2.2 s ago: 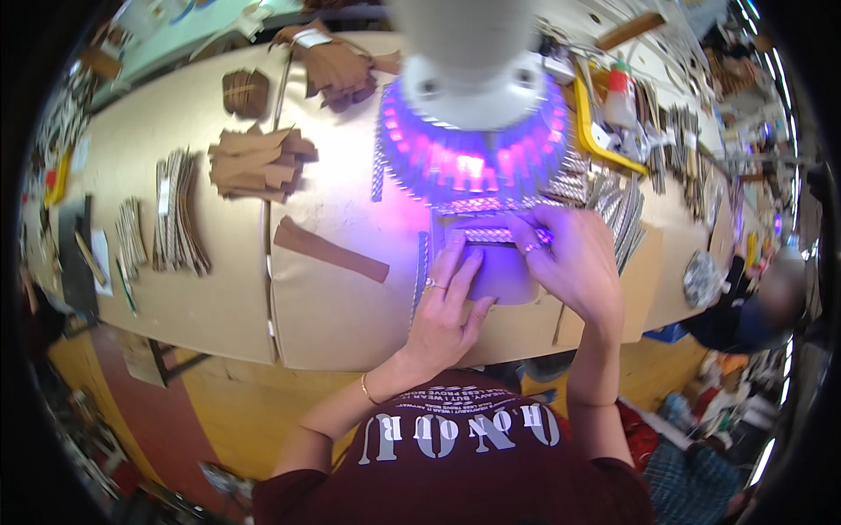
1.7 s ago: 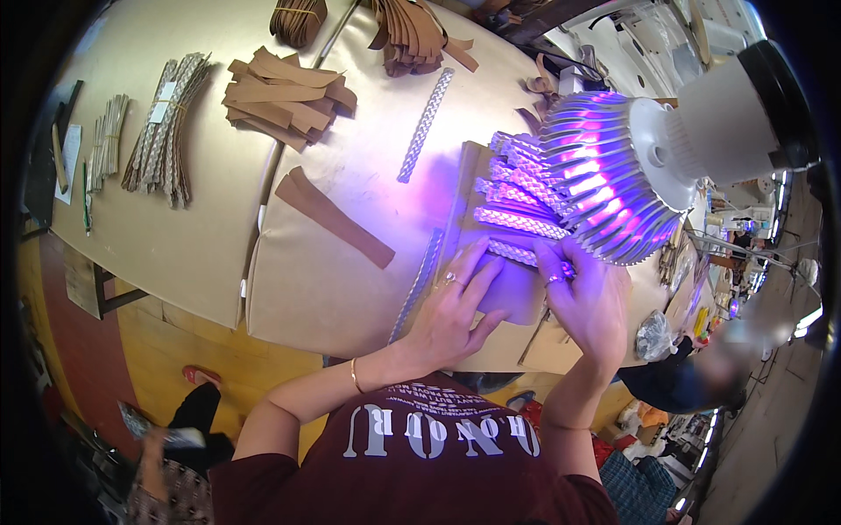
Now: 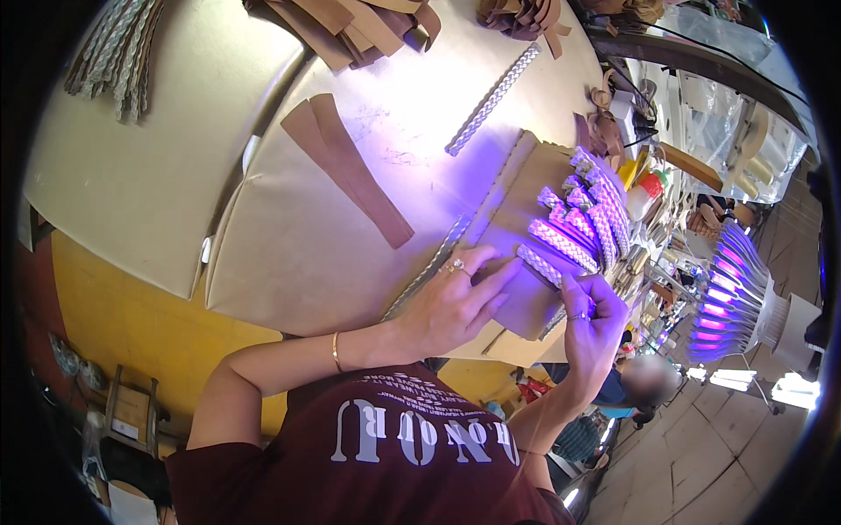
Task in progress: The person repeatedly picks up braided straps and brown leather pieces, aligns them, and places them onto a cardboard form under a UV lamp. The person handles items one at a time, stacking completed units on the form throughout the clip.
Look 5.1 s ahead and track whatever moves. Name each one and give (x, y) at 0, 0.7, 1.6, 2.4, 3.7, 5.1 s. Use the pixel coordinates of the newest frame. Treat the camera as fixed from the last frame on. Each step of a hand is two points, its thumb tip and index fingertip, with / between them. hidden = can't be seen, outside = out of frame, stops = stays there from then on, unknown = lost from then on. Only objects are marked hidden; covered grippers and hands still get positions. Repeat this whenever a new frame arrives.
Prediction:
silver braided strap: (552, 274) (549, 269) (549, 270) (538, 261) (500, 245) (626, 247)
left hand: (496, 297)/(518, 264) (498, 295)/(516, 256) (497, 292)/(513, 246) (485, 282)/(502, 230) (461, 278)/(474, 226) (584, 258)/(639, 206)
right hand: (568, 275)/(566, 291) (563, 275)/(564, 291) (557, 277)/(559, 279) (560, 271)/(542, 274) (530, 246)/(519, 236) (616, 237)/(630, 229)

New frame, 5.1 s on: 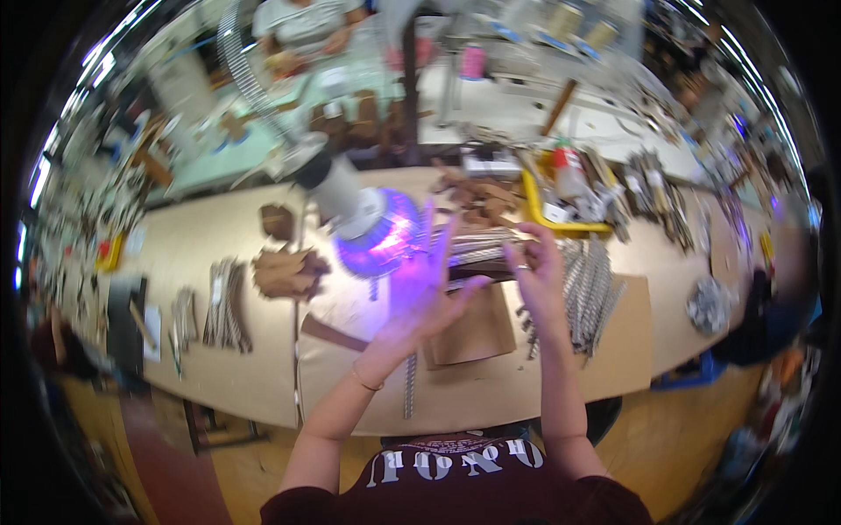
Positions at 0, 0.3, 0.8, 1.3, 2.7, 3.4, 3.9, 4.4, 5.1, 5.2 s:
silver braided strap: (473, 249) (481, 277) stops
left hand: (482, 282)/(452, 223) (472, 269)/(456, 226) (472, 338)/(469, 301) (407, 348)/(408, 327) (488, 407)/(495, 386) (507, 430)/(507, 399) (509, 431)/(508, 401) (503, 425)/(504, 406) (511, 436)/(498, 394) (510, 437)/(495, 394)
right hand: (504, 243)/(516, 224) (529, 256)/(541, 251) (596, 293)/(604, 299) (579, 290)/(598, 292) (521, 389)/(524, 389) (524, 395)/(529, 391) (525, 395)/(531, 393) (507, 406)/(512, 405) (528, 397)/(532, 397) (527, 397)/(531, 397)

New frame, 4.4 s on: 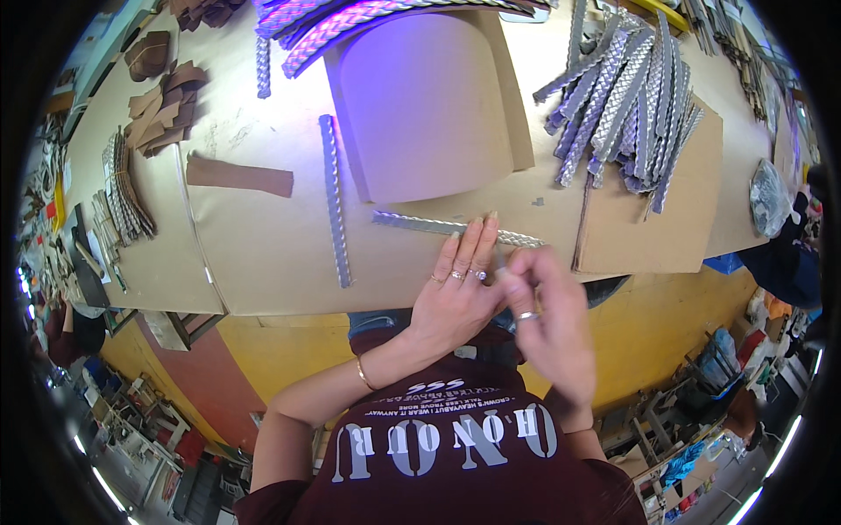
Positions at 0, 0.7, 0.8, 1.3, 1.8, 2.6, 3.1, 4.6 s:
silver braided strap: (457, 230) (457, 232) (456, 233) (455, 234) (453, 227) (474, 219) (461, 244) (440, 250)
brown leather strip: (239, 176) (239, 176) (239, 176) (239, 176) (239, 176) (239, 176) (256, 159) (501, 161)
left hand: (502, 286)/(506, 256) (514, 305)/(497, 240) (511, 306)/(493, 239) (512, 300)/(505, 241) (483, 306)/(448, 227) (474, 295)/(432, 215) (205, 168)/(193, 149) (274, 202)/(268, 154)
right hand: (512, 274)/(519, 272) (545, 251)/(552, 253) (544, 252)/(551, 253) (543, 254)/(550, 251) (545, 280)/(528, 242) (550, 256)/(548, 235) (546, 239)/(543, 223) (478, 156)/(453, 97)

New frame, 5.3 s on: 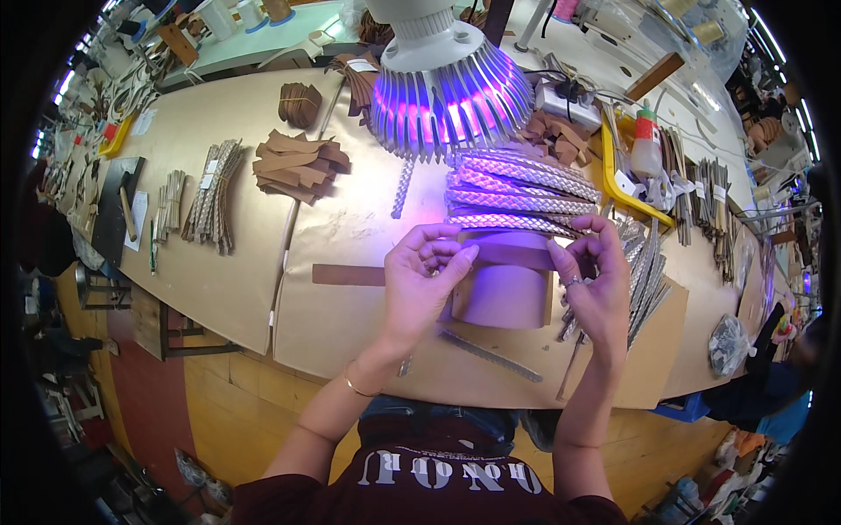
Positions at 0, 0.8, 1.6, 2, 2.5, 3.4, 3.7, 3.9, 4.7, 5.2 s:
silver braided strap: (491, 357) (491, 357) (491, 357) (491, 357) (491, 357) (491, 357) (484, 359) (505, 387) (495, 199) (510, 203)
brown leather strip: (361, 276) (371, 274) (368, 307) (410, 321) (487, 329) (509, 293) stops
thin tan backing strip: hidden hidden hidden (383, 317) (341, 310) (275, 297) stops
left hand: (471, 254)/(460, 232) (404, 292)/(406, 271) (389, 322)/(390, 312) (363, 311)/(368, 306) (318, 292)/(278, 256) (449, 279)/(442, 255) (391, 297)/(394, 280) (406, 321)/(416, 305) (417, 204)/(444, 188) (437, 266)/(428, 210)
right hand: (552, 250)/(571, 229) (527, 314)/(538, 306) (409, 328)/(415, 315) (430, 326)/(430, 315) (500, 343)/(492, 331) (558, 335)/(568, 325) (468, 360)/(480, 345) (502, 390)/(513, 385) (585, 202)/(578, 189) (570, 179)/(557, 155)

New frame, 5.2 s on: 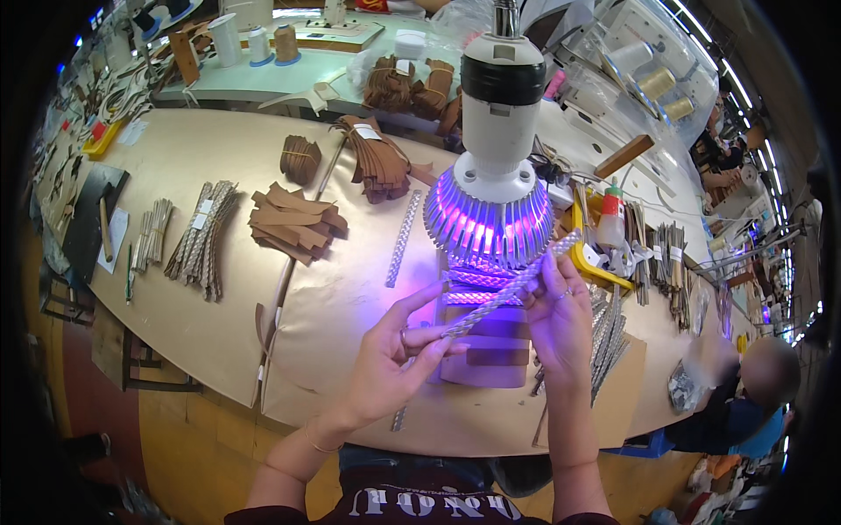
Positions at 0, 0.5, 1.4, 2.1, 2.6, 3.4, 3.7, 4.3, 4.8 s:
silver braided strap: (513, 287) (523, 369) (483, 322) (480, 323) (479, 322) (505, 326) (516, 325) (522, 333) (515, 330)
left hand: (440, 336)/(431, 285) (494, 386)/(507, 370) (481, 376)/(484, 343) (481, 377)/(485, 343) (477, 382)/(487, 343) (472, 370)/(476, 332) (458, 366)/(465, 329) (444, 361)/(451, 325) (441, 363)/(447, 326)
right hand: (554, 262)/(543, 240) (540, 372)/(546, 355) (509, 329)/(536, 315) (504, 329)/(535, 313) (505, 328)/(535, 308) (538, 338)/(562, 326) (543, 331)/(564, 332) (536, 335)/(552, 340) (525, 327)/(529, 338)

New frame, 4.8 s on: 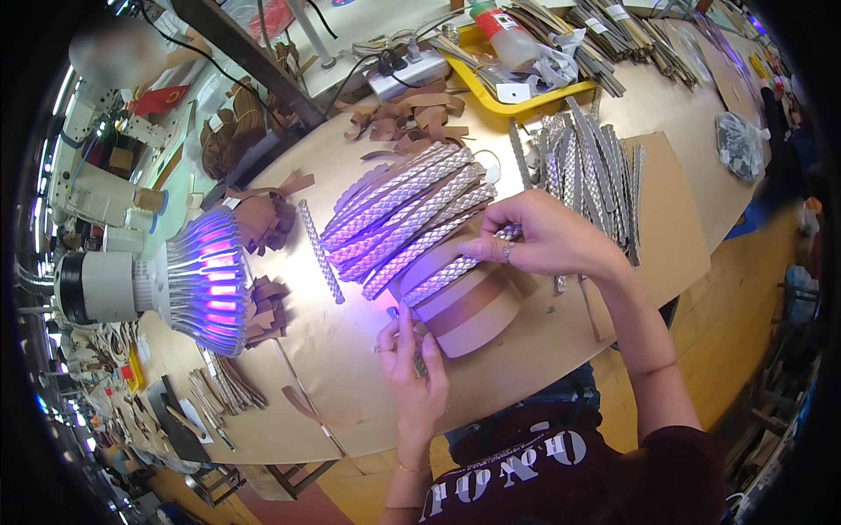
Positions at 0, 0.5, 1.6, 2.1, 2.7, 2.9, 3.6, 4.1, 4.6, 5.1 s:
silver braided strap: (453, 270) (447, 276) (464, 259) (436, 281) (426, 295) (433, 290) (445, 285) stops
left hand: (430, 337)/(406, 302) (422, 342)/(399, 304) (426, 334)/(405, 300) (437, 353)/(400, 327) (506, 333)/(465, 288) (511, 325)/(463, 284) (517, 315)/(474, 282) (523, 316)/(474, 272) (526, 319)/(468, 276) (515, 318)/(452, 287)
right hand: (468, 255)/(494, 252) (462, 254)/(484, 267) (561, 192)/(504, 223) (492, 231)/(475, 244) (462, 265)/(472, 252) (468, 263)/(477, 260) (480, 269)/(494, 271) (467, 270)/(485, 268) (455, 261)/(476, 260) (462, 255)/(481, 251)

